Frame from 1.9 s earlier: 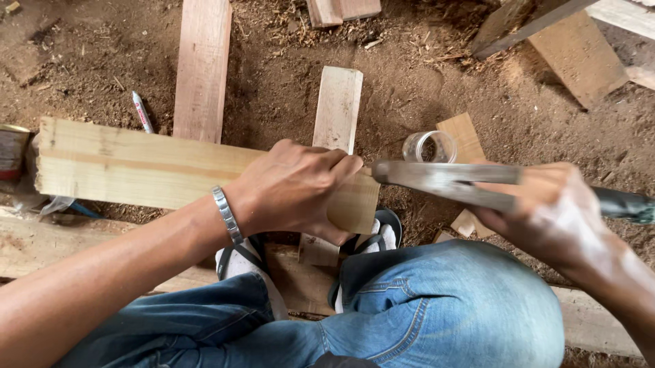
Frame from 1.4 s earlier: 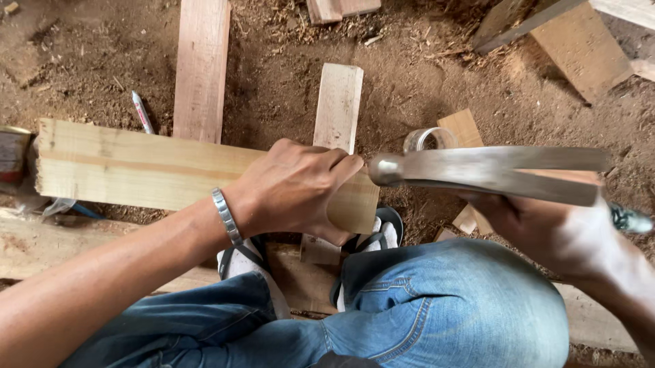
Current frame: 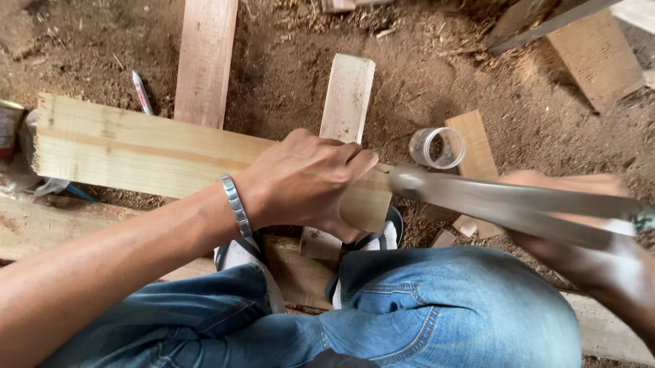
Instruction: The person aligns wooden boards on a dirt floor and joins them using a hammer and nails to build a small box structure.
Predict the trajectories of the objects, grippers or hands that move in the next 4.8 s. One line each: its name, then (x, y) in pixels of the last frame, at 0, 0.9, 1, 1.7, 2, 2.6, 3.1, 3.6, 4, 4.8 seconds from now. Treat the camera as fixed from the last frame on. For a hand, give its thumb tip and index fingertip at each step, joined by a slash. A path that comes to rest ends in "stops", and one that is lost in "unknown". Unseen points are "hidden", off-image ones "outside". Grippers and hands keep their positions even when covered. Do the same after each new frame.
claw hammer: (507, 204) (512, 186) (474, 182) (486, 139) (475, 170) (481, 174) (528, 173) (503, 173) (498, 198) (399, 222)
pale wooden plank with reddish side board: (210, 162) (211, 162) (214, 165) (210, 159) (208, 160) (213, 160) (219, 154) (217, 151) (235, 145) (256, 123)
left hand: (354, 243)/(352, 162) (352, 244)/(354, 160) (354, 247)/(354, 162) (351, 243)/(352, 163) (357, 239)/(351, 163) (357, 242)/(354, 157) (363, 240)/(359, 155) (351, 237)/(363, 147) (348, 231)/(379, 137) (362, 203)/(376, 110)
right hand: (497, 208)/(498, 185) (485, 204)/(493, 190) (475, 200)/(487, 195) (482, 173)/(487, 169) (479, 189)/(486, 181) (488, 194)/(486, 185) (487, 195)/(498, 188) (482, 187)/(486, 195) (475, 218)/(469, 225) (395, 235)/(400, 237)

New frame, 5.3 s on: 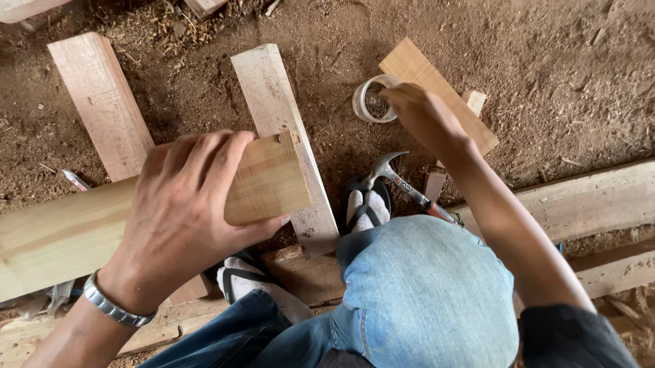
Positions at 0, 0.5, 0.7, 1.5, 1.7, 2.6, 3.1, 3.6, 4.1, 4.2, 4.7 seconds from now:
pale wooden plank with reddish side board: (128, 223) (137, 229) (139, 225) (147, 231) (143, 241) (147, 247) (154, 249) (151, 254) (159, 258) stops
small metal nail: hidden hidden hidden (289, 153) (280, 159) (283, 171) (286, 170) (289, 170) (276, 166) (227, 183) hidden
left hand: (282, 226)/(239, 133) (285, 234)/(239, 137) (286, 234)/(244, 138) (296, 237)/(247, 150) (275, 193)/(254, 159) (294, 186)/(282, 174) (293, 183)/(284, 171) (287, 181)/(281, 169) (270, 177)/(257, 169) (219, 187)/(211, 183) outside
right hand: (388, 97)/(387, 91) (365, 89)/(375, 89) (377, 91)/(389, 98) (308, 168)/(302, 139) (299, 180)/(307, 159) (321, 171)/(306, 170) (301, 183)/(307, 167) (306, 182)/(300, 159) (337, 150)/(342, 129) (398, 135)/(408, 125) (369, 153)/(374, 149)

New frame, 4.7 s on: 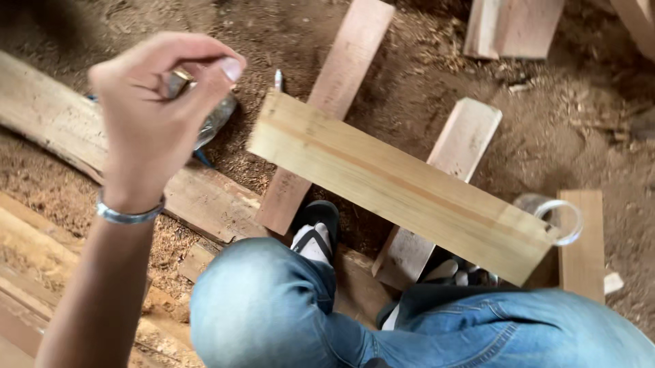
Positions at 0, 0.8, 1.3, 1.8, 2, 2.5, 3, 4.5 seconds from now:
claw hammer: hidden hidden hidden (443, 135) (456, 156) (514, 243) (441, 104) (401, 148)
pale wooden plank with reddish side board: (401, 188) (416, 185) (428, 176) (460, 189) (456, 189) (470, 176) (447, 159) (438, 149)
left hand: (232, 62)/(232, 53) (238, 121)/(244, 109) (263, 134)/(273, 127) (263, 143)/(274, 145) (259, 145)/(269, 144) (264, 139)/(275, 134) (260, 126)/(271, 125) (246, 116)/(250, 115)
right hand: (508, 244)/(510, 244) (478, 172)/(477, 151) (438, 151)/(429, 120) (419, 184)/(406, 140) (409, 220)/(416, 151) (471, 193)/(474, 173) (408, 206)/(456, 141) (391, 203)/(424, 150)

